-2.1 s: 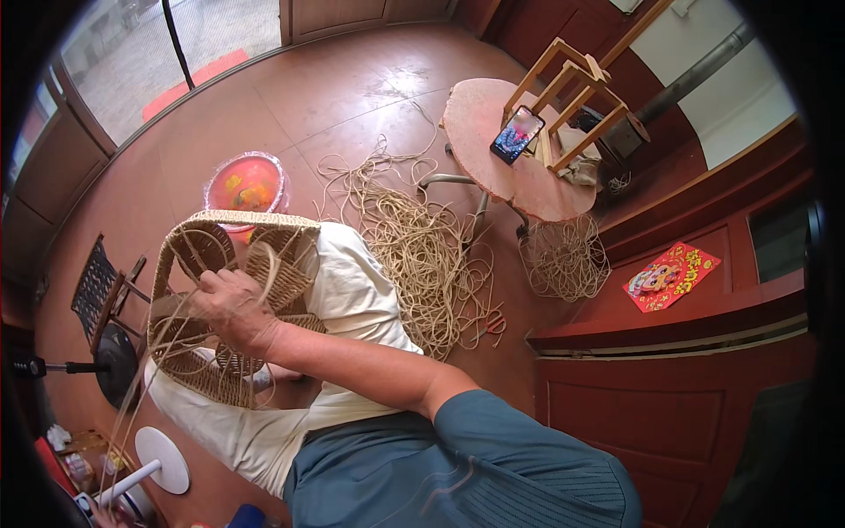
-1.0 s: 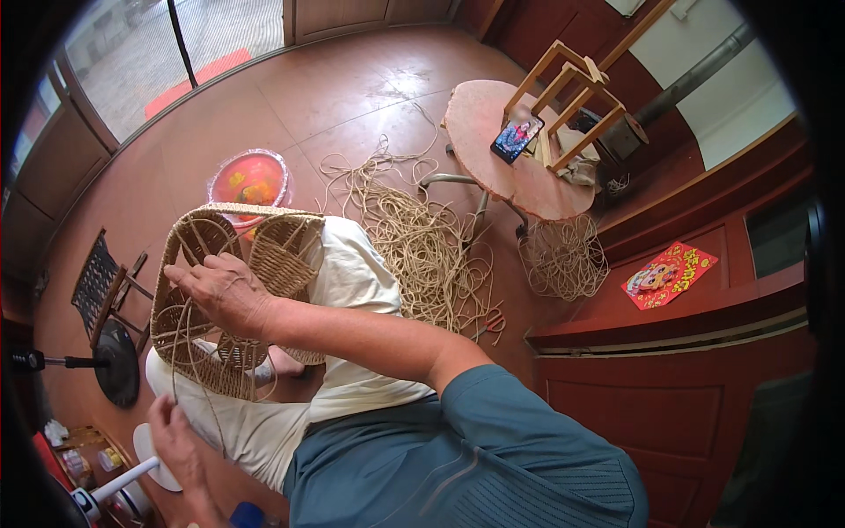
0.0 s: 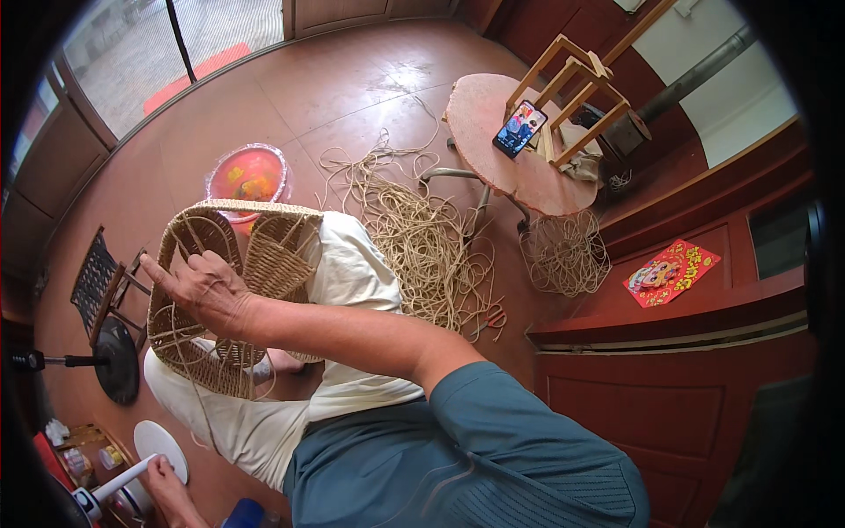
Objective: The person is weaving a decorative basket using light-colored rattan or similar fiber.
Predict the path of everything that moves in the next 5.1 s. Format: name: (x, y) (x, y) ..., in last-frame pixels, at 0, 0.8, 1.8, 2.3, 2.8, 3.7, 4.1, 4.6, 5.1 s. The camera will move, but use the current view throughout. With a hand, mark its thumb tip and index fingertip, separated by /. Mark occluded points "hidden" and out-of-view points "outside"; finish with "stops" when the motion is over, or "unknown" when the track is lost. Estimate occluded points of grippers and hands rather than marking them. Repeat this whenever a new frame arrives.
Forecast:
rattan weaving strand: (201, 403) (188, 402) (376, 206) (422, 254) (244, 382) (140, 396) (144, 413) (173, 465) (200, 388)
left hand: (159, 457)/(159, 456) (163, 394)/(164, 388) (294, 294)/(291, 265) (238, 318)/(232, 306) (126, 401)/(126, 397) (116, 412)/(114, 411) (91, 420)/(88, 414) (98, 464)/(98, 461) (175, 412)/(176, 407)
right hand: (183, 295)/(151, 250) (181, 295)/(153, 248) (512, 159)/(511, 150) (649, 228)/(652, 241) (534, 282)/(541, 269) (202, 310)/(190, 291) (197, 292)/(187, 264) (177, 295)/(172, 279) (183, 283)/(174, 260)

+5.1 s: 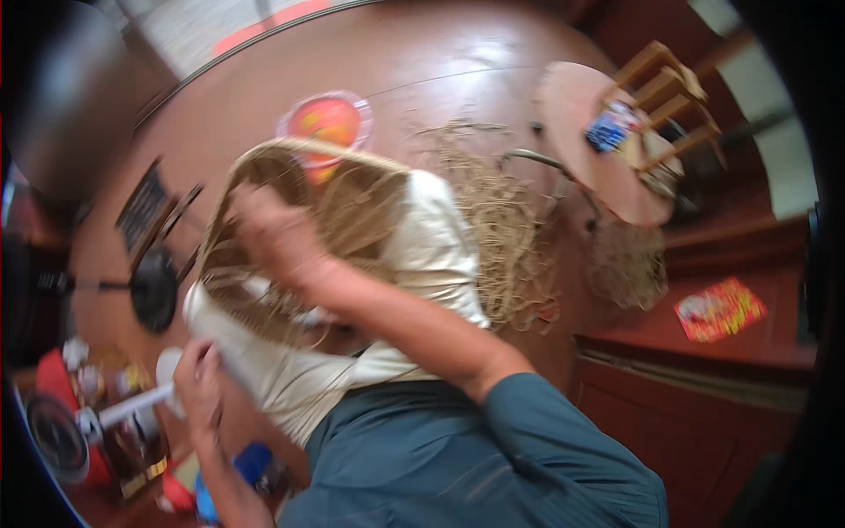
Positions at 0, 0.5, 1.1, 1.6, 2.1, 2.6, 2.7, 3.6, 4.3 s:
rattan weaving strand: (244, 330) (272, 205) (284, 128) (271, 160) (236, 175) (388, 165) (411, 156) (488, 218) (512, 226)
left hand: (211, 351)/(213, 346) (269, 252)/(265, 234) (285, 216)/(280, 211) (289, 223)/(289, 211) (286, 226)/(282, 218) (300, 218)/(304, 202) (302, 217)/(305, 202) (310, 208)/(310, 200) (309, 209)/(307, 201)
right hand: (248, 220)/(242, 195) (314, 192)/(310, 182) (314, 137)/(315, 117) (311, 199)/(291, 142) (297, 203)/(282, 137) (459, 146)/(455, 112) (501, 139)/(499, 110) (664, 250)/(663, 250) (711, 261)/(693, 279)

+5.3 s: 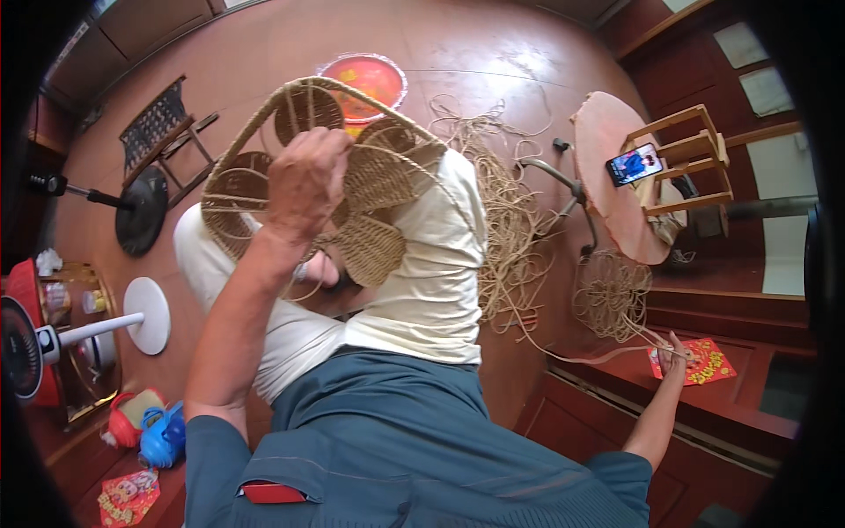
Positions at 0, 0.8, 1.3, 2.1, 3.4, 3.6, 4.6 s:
rattan weaving strand: (528, 337) (407, 156) (267, 176) (224, 282) (238, 286) (188, 272) (364, 167)
left hand: (347, 151)/(347, 143) (335, 131)/(322, 122) (204, 174)/(203, 162) (111, 397)/(111, 405) (177, 262)/(173, 271) (145, 305)/(141, 311) (332, 123)/(328, 112)
right hand: (684, 329)/(679, 333) (450, 207)/(454, 175) (326, 171)/(328, 154) (345, 156)/(349, 149) (357, 146)/(360, 143) (358, 145)/(366, 141) (341, 154)/(345, 145)

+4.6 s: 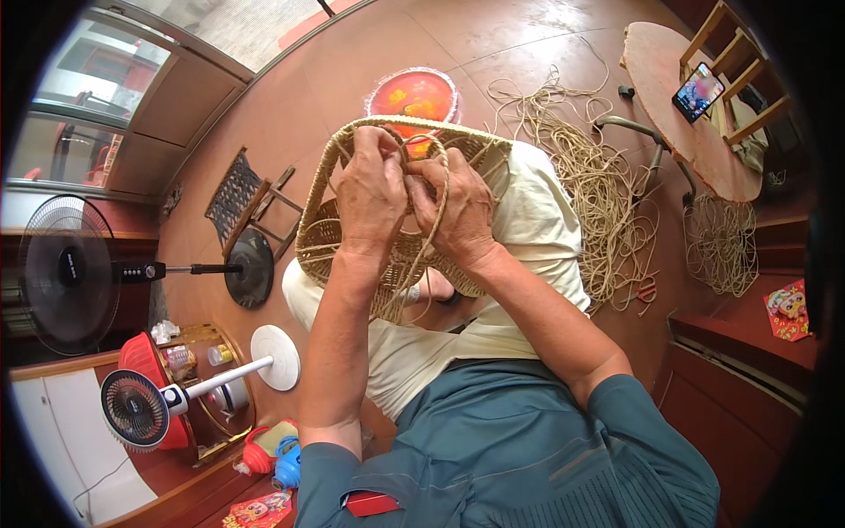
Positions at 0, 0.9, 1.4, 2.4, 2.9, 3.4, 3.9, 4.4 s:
rattan weaving strand: (440, 185) (408, 167) (380, 215) (394, 201) (403, 189) (402, 184) (403, 186) (317, 250)
left hand: (394, 152)/(386, 143) (389, 159)/(366, 136) (332, 190)/(325, 177) (356, 123)/(356, 114) (370, 160)/(355, 154) (369, 162)/(350, 158) (366, 163)/(353, 160) (261, 294)/(252, 281)
right hand: (413, 179)/(414, 168) (424, 181)/(422, 171) (406, 210)/(383, 188) (401, 215)/(378, 179) (400, 214)/(381, 181) (402, 212)/(383, 184) (402, 210)/(386, 185) (410, 204)/(395, 174)

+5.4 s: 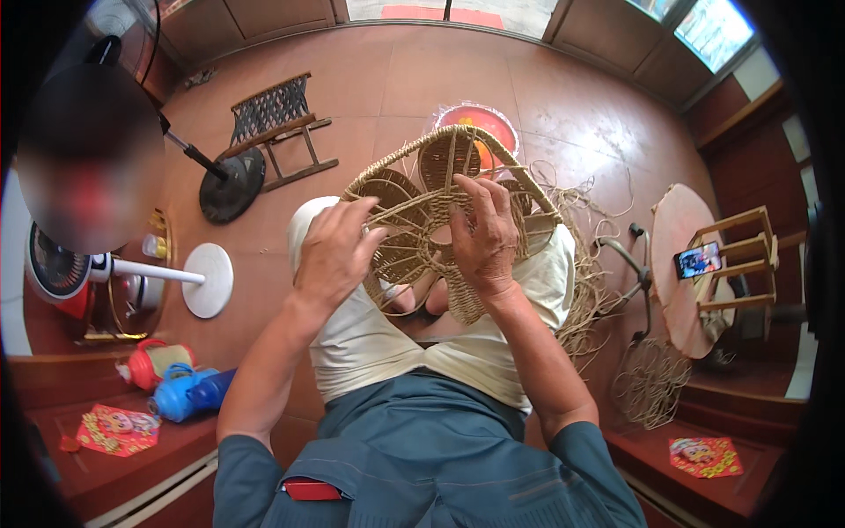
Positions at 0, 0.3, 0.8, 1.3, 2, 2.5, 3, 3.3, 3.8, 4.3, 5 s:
woven flower-pattern basket: (446, 227) (448, 228) (435, 225) (436, 222) (444, 225) (447, 226) (447, 226) (447, 226) (436, 224) (427, 218) (428, 223)
rattan weaving strand: (412, 203) (400, 200) (292, 209) (221, 192) (296, 185) (577, 273) (439, 320) (341, 280) (264, 245) (225, 220) (322, 253)
left hand: (371, 230)/(367, 205) (356, 212)/(354, 208) (202, 231)/(206, 224) (165, 212)/(163, 214) (233, 184)/(230, 168) (489, 277)/(484, 266) (311, 252)/(301, 251) (249, 239)/(237, 244) (187, 255)/(188, 252) (93, 284)/(86, 289) (261, 274)/(260, 276)
right hand: (460, 209)/(462, 176) (446, 198)/(441, 169) (407, 195)/(411, 176) (398, 180)/(404, 144) (407, 174)/(421, 133) (683, 263)/(683, 251) (666, 404)/(665, 407) (621, 298)/(635, 282) (409, 193)/(409, 180) (401, 183)/(406, 166) (388, 180)/(400, 123)

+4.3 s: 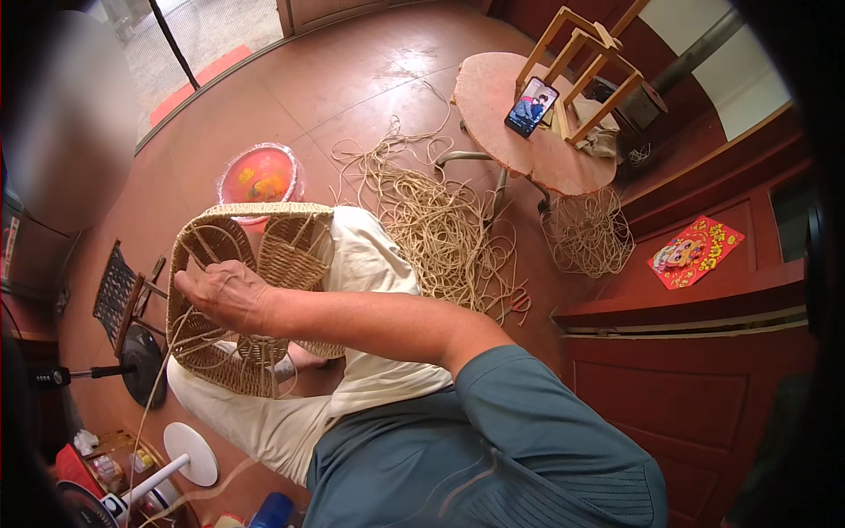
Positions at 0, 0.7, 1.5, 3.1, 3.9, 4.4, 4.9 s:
rattan weaving strand: (148, 409) (210, 386) (228, 247) (274, 230) (476, 211) (437, 238) (228, 251)
left hand: (126, 518)/(126, 525) (196, 428)/(198, 429) (234, 283)/(230, 274) (258, 266)/(257, 250) (271, 238)/(259, 231) (259, 234)/(240, 229) (217, 277)/(217, 265)
right hand: (209, 294)/(199, 280) (200, 300)/(169, 255) (253, 225)/(248, 215) (298, 213)/(289, 180) (642, 242)/(639, 246) (557, 213)/(558, 213) (284, 274)/(259, 252)

